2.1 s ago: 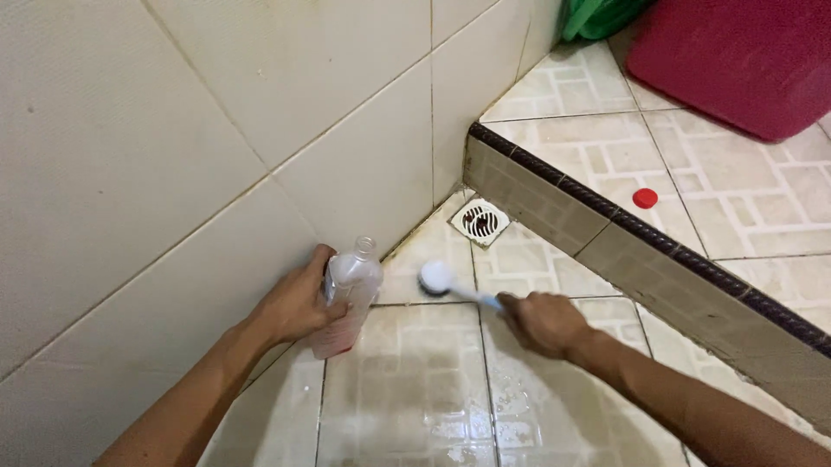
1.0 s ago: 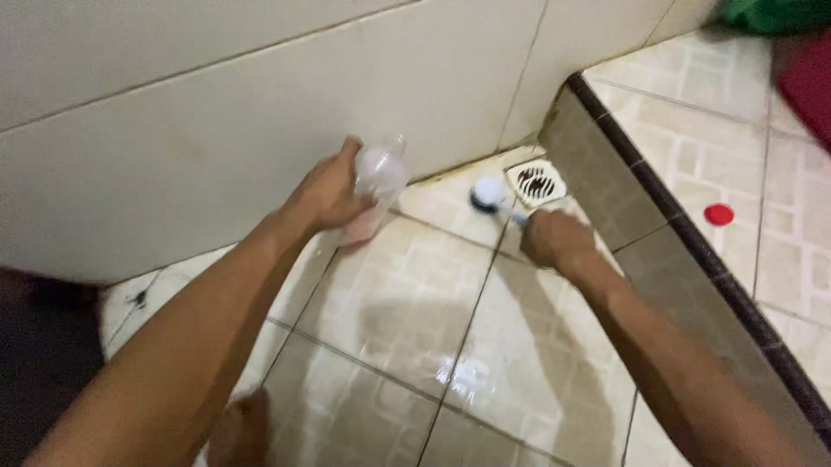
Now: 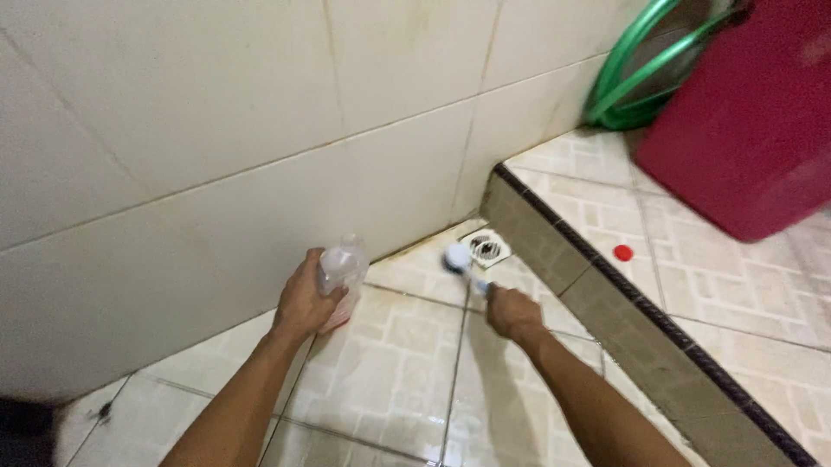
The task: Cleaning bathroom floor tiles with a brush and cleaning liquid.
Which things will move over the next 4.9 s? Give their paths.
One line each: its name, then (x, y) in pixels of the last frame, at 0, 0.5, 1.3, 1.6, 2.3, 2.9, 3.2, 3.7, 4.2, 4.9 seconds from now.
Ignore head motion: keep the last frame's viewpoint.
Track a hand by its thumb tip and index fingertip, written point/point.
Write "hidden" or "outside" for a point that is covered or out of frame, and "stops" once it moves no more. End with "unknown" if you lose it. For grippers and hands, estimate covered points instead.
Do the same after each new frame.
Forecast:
clear plastic bottle of pink cleaner: (341, 279) (319, 293) (348, 284) (351, 285) (350, 285) (350, 288) (348, 288) (346, 294) (345, 294) (354, 294)
white scrub brush with blue handle: (470, 271) (474, 272) (459, 268) (448, 275) (457, 274) (449, 297) (456, 297) (484, 286) (487, 283) (474, 298)
left hand: (344, 291)/(323, 252) (321, 307)/(292, 272) (351, 292)/(324, 264) (354, 293)/(326, 265) (355, 296)/(328, 263) (353, 298)/(327, 262) (349, 300)/(322, 265) (348, 310)/(325, 275) (350, 308)/(324, 277) (355, 305)/(325, 278)
right hand: (483, 292)/(489, 301) (498, 295)/(505, 300) (477, 290)/(480, 293) (471, 294)/(471, 293) (477, 298)/(476, 300) (487, 306)/(485, 299) (497, 299)/(497, 291) (512, 300)/(516, 303) (510, 305)/(517, 307) (509, 307)/(517, 302)

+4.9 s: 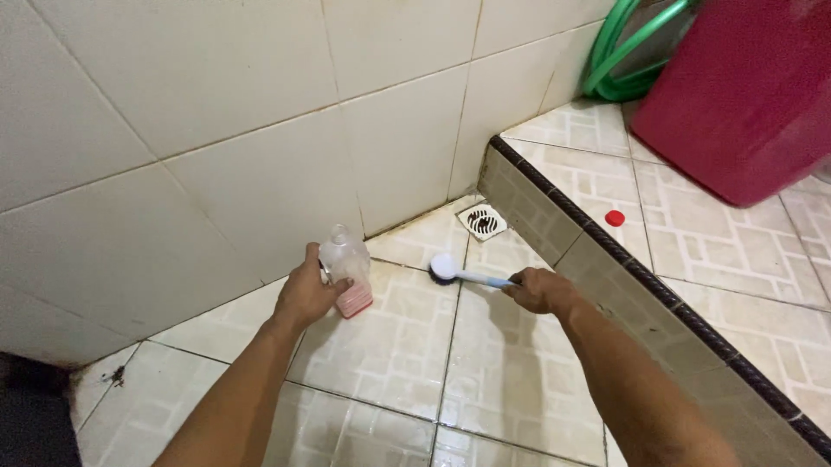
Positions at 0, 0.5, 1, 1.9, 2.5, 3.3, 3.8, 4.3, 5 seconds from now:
clear plastic bottle of pink cleaner: (347, 270) (345, 269) (338, 276) (267, 290) (263, 296) (254, 297) (242, 302) (247, 302) (251, 298)
white scrub brush with blue handle: (467, 276) (461, 276) (471, 257) (381, 263) (349, 298) (340, 299) (322, 309) (355, 285) (369, 277)
left hand: (348, 281)/(318, 255) (347, 283)/(321, 254) (339, 288)/(310, 255) (270, 302)/(236, 280) (266, 307)/(231, 286) (259, 305)/(213, 286) (247, 311)/(201, 291) (248, 314)/(212, 289) (254, 316)/(221, 284)
right hand: (502, 284)/(510, 281) (495, 288)/(498, 292) (494, 284)/(507, 292) (407, 285)/(399, 273) (390, 303)/(385, 291) (372, 313)/(369, 304) (359, 317)/(354, 310) (382, 304)/(383, 297) (391, 304)/(392, 295)

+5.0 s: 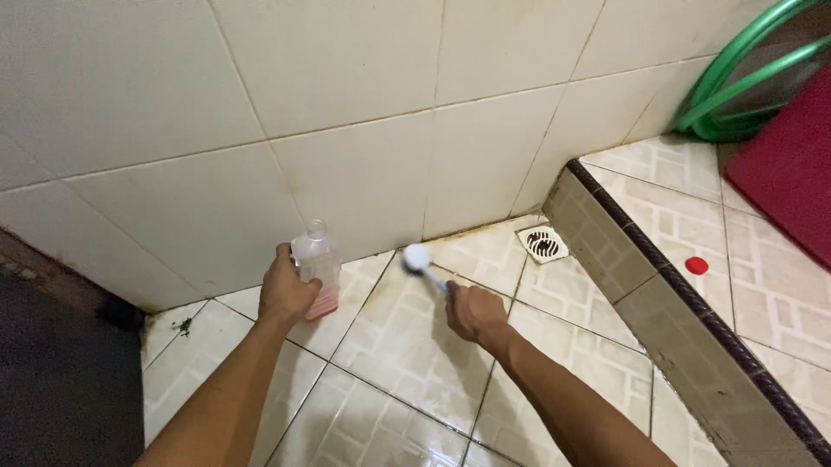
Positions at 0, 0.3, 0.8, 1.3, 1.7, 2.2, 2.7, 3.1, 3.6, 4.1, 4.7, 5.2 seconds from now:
clear plastic bottle of pink cleaner: (317, 269) (321, 271) (327, 266) (331, 266) (339, 266) (344, 263) (347, 265) (349, 262) (349, 262) (352, 261) (355, 262) (376, 262)
white scrub brush with blue handle: (428, 271) (441, 268) (401, 303) (433, 286) (452, 281) (459, 279) (405, 300) (378, 335) (375, 347) (415, 319) (446, 296) (465, 283)
left hand: (317, 286)/(294, 250) (322, 286)/(297, 252) (327, 284)/(300, 250) (330, 283)/(308, 252) (335, 282)/(316, 249) (337, 284)/(318, 248) (340, 283)/(320, 245) (342, 282)/(323, 246) (341, 282)/(322, 245) (345, 282)/(327, 246) (347, 285)/(333, 251) (360, 287)/(350, 249)
right hand: (446, 303)/(447, 294) (451, 296)/(455, 294) (443, 315)/(439, 303) (452, 315)/(454, 310) (470, 310)/(472, 305) (475, 312)/(476, 302) (434, 333)/(431, 321) (419, 361)/(413, 345) (413, 373)/(415, 360) (445, 349)/(464, 361) (474, 323)/(477, 316) (488, 310)/(493, 307)

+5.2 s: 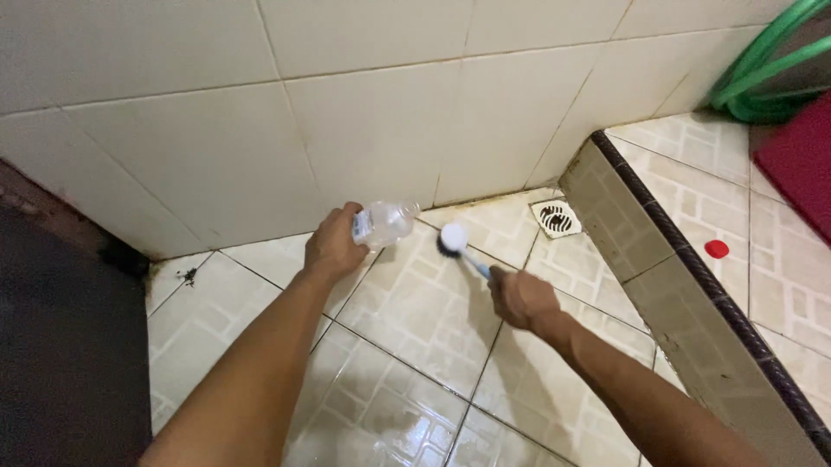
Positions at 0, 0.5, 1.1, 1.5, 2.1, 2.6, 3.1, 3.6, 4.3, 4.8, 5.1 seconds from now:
white scrub brush with blue handle: (470, 256) (482, 258) (474, 268) (419, 332) (421, 332) (453, 280) (483, 264) (435, 329) (461, 305) (444, 348) (515, 270)
left hand: (363, 250)/(356, 211) (365, 251)/(361, 214) (363, 247)/(354, 209) (365, 250)/(355, 214) (361, 248)/(350, 208) (357, 248)/(349, 210) (363, 248)/(356, 211) (363, 247)/(354, 208) (364, 244)/(357, 206) (367, 248)/(362, 208) (374, 251)/(374, 216)
right hand: (491, 284)/(496, 282) (507, 289)/(510, 283) (502, 299)/(499, 285) (467, 358)/(459, 337) (467, 358)/(461, 339) (491, 312)/(487, 294) (508, 293)/(509, 292) (491, 351)/(477, 331) (510, 328)/(498, 311) (503, 363)/(488, 345) (538, 304)/(538, 298)

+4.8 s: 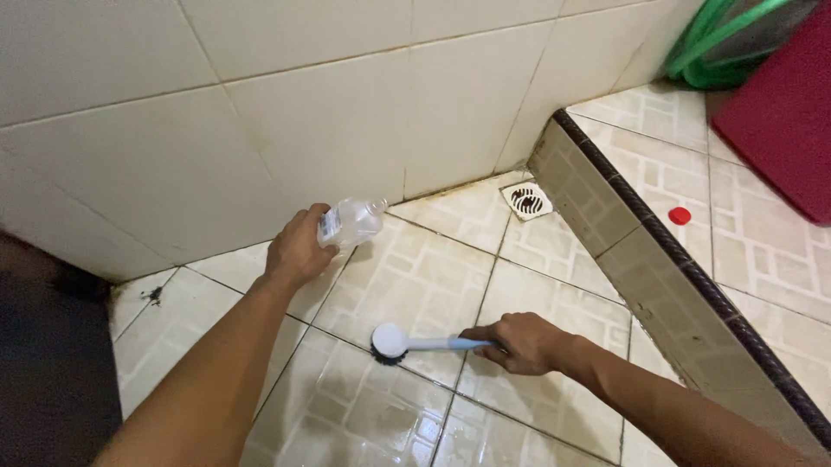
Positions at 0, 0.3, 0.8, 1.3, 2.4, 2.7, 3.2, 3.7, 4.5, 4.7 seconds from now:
white scrub brush with blue handle: (423, 344) (487, 257) (463, 292) (459, 371) (464, 344) (507, 259) (500, 271) (476, 333) (517, 264) (492, 323)
right hand: (483, 351)/(468, 335) (512, 289)/(513, 283) (505, 326)/(500, 313) (509, 360)/(501, 352) (522, 327)/(500, 316) (537, 284)/(532, 269) (536, 297)/(529, 288) (536, 342)/(536, 353) (546, 293)/(553, 287) (549, 327)/(548, 323)

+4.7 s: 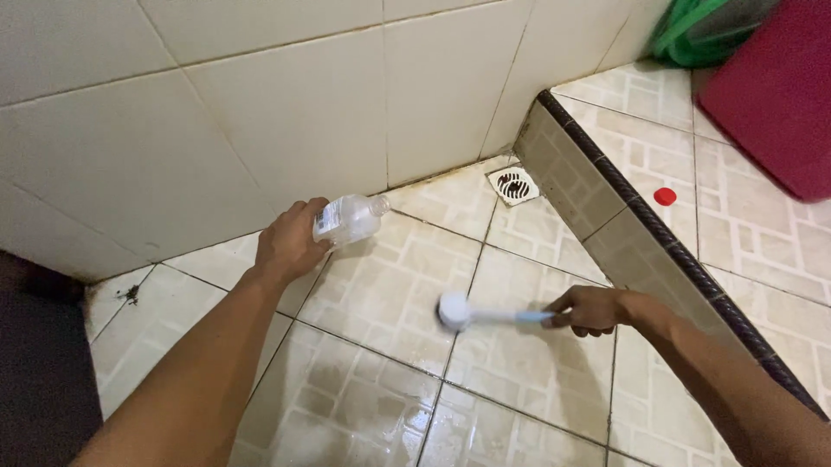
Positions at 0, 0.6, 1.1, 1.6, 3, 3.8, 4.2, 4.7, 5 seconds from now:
clear plastic bottle of pink cleaner: (349, 221) (349, 218) (347, 221) (339, 217) (294, 222) (265, 236) (272, 239) (256, 235) (253, 240)
white scrub brush with blue handle: (487, 315) (505, 325) (502, 321) (494, 302) (454, 307) (415, 328) (413, 283) (446, 233) (402, 252)
left hand: (328, 245)/(326, 207) (329, 244)/(326, 204) (328, 247)/(325, 208) (323, 245)/(318, 205) (294, 240)/(272, 203) (268, 252)/(232, 223) (273, 255)/(244, 220) (260, 250)/(231, 218) (252, 253)/(226, 212)
right hand: (544, 318)/(543, 313) (566, 315)/(561, 318) (568, 314)/(560, 314) (552, 307)/(546, 295) (507, 304)/(489, 285) (474, 320)/(443, 308) (460, 293)/(451, 279) (465, 260)/(474, 260) (430, 273)/(437, 272)

